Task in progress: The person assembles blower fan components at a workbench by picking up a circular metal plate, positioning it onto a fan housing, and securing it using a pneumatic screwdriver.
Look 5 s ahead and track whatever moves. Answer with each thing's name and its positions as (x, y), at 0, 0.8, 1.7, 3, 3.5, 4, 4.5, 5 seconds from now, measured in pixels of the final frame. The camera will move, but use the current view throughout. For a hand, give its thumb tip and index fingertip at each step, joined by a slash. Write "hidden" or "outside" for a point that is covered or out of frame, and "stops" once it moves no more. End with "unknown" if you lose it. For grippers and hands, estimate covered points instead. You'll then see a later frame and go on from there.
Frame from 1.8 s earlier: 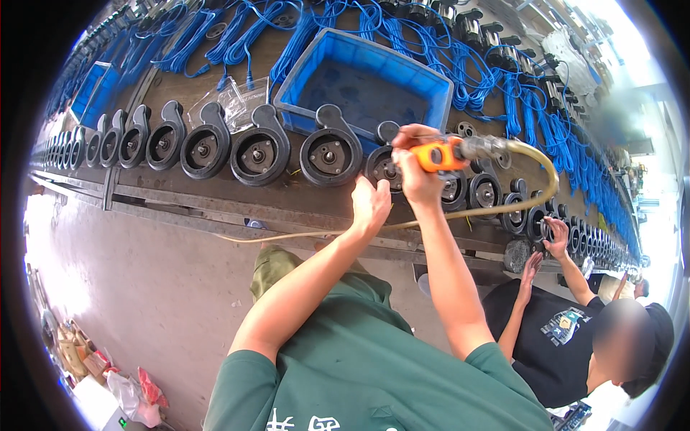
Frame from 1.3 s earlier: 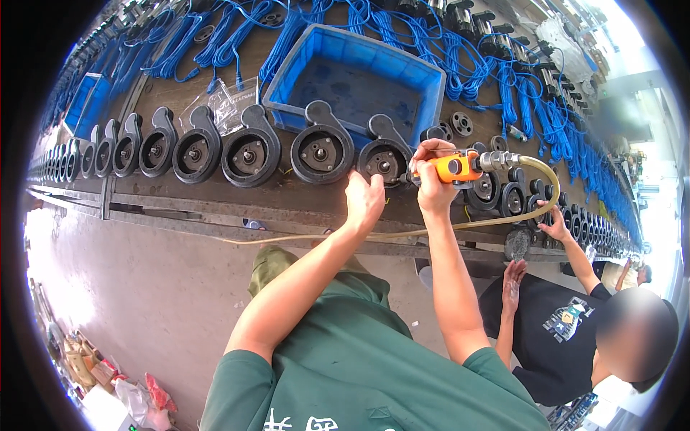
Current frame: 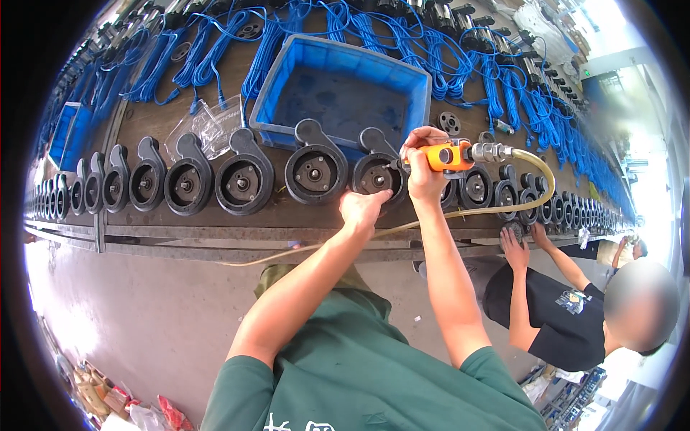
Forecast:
orange pneumatic screwdriver: (447, 157) (441, 151) (545, 216) (489, 176) (488, 159) (483, 149) (490, 153) (495, 175)
left hand: (389, 193)/(375, 188) (392, 195)/(370, 188) (426, 190)/(428, 170) (422, 197)/(416, 176) stops
right hand: (410, 148)/(415, 132) (404, 150)/(407, 136) (522, 201)/(533, 190) (461, 170)/(469, 159) (460, 153)/(467, 143) (455, 147)/(460, 139) (461, 152)/(465, 141) (465, 175)/(472, 164)

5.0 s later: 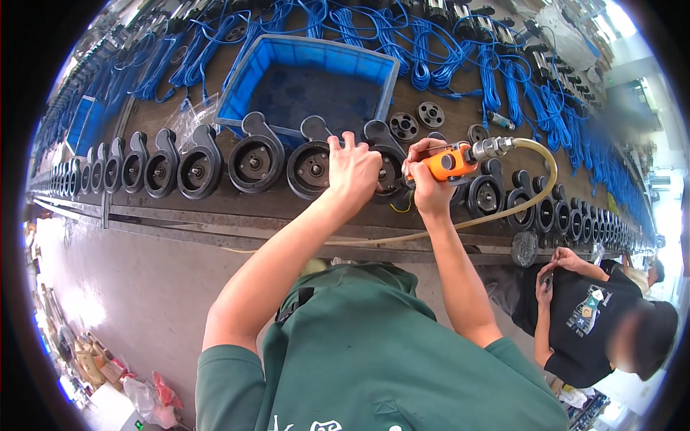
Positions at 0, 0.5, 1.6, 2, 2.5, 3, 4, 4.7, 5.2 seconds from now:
orange pneumatic screwdriver: (451, 163) (438, 174) (432, 135) (430, 127) (425, 146) (421, 143) (402, 147) (450, 173) (455, 169)
left hand: (374, 185)/(367, 168) (374, 184)/(368, 168) (373, 186)/(367, 186) (374, 183)/(367, 184) stops
right hand: (411, 162)/(418, 149) (401, 169)/(407, 152) (396, 134)/(399, 125) (396, 131)/(398, 118) (386, 145)/(385, 128) (382, 147)/(381, 130) (364, 153)/(367, 141) (415, 167)/(416, 151) (421, 162)/(427, 147)

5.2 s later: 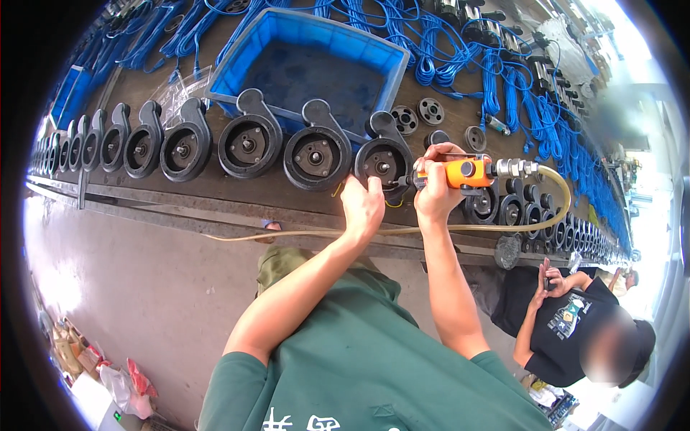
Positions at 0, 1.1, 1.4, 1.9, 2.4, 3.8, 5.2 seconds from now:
orange pneumatic screwdriver: (464, 172) (452, 193) (539, 223) (541, 226) (543, 228) (502, 181) (496, 146)
left hand: (373, 176)/(360, 173) (382, 185)/(374, 177) (316, 217)/(311, 233) (478, 254)/(468, 259) (427, 191)/(431, 171) (427, 193)/(427, 170) (427, 187)/(422, 173)
right hand: (430, 161)/(438, 146) (419, 175)/(427, 162) (506, 202)/(526, 185) (577, 213)/(581, 201) (522, 206)/(527, 195) (475, 169)/(483, 159) (470, 142)/(474, 135)

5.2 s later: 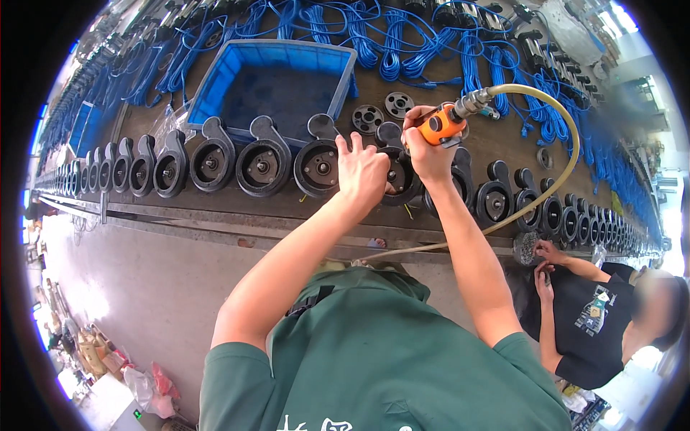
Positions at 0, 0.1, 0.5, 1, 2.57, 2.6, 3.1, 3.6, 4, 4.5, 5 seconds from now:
orange pneumatic screwdriver: (440, 125) (438, 126) (437, 127) (458, 164) (444, 148) (441, 146) (428, 142) (409, 148) (413, 139) (458, 133) (449, 144)
left hand: (386, 184)/(377, 170) (385, 186)/(378, 169) (383, 189)/(380, 168) (384, 190)/(382, 167) (388, 200)/(373, 193) (386, 196)/(371, 188) (382, 186)/(367, 178) stops
right hand: (406, 127)/(409, 118) (405, 128)/(407, 120) (405, 131)/(406, 120) (419, 162)/(425, 149) (405, 146)/(407, 128) (402, 146)/(404, 128) (389, 146)/(391, 130) (372, 154)/(374, 142) (379, 146)/(377, 128) (422, 129)/(425, 114) (415, 142)/(417, 126)

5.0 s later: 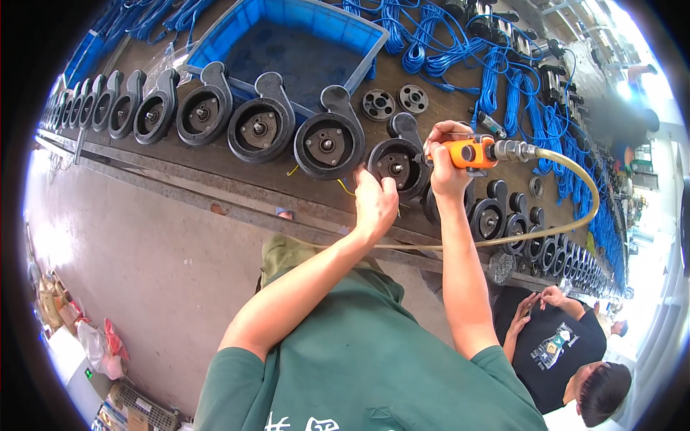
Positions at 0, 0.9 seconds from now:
orange pneumatic screwdriver: (469, 153) (456, 147)
right hand: (435, 141)/(441, 126) (420, 143)/(424, 127)

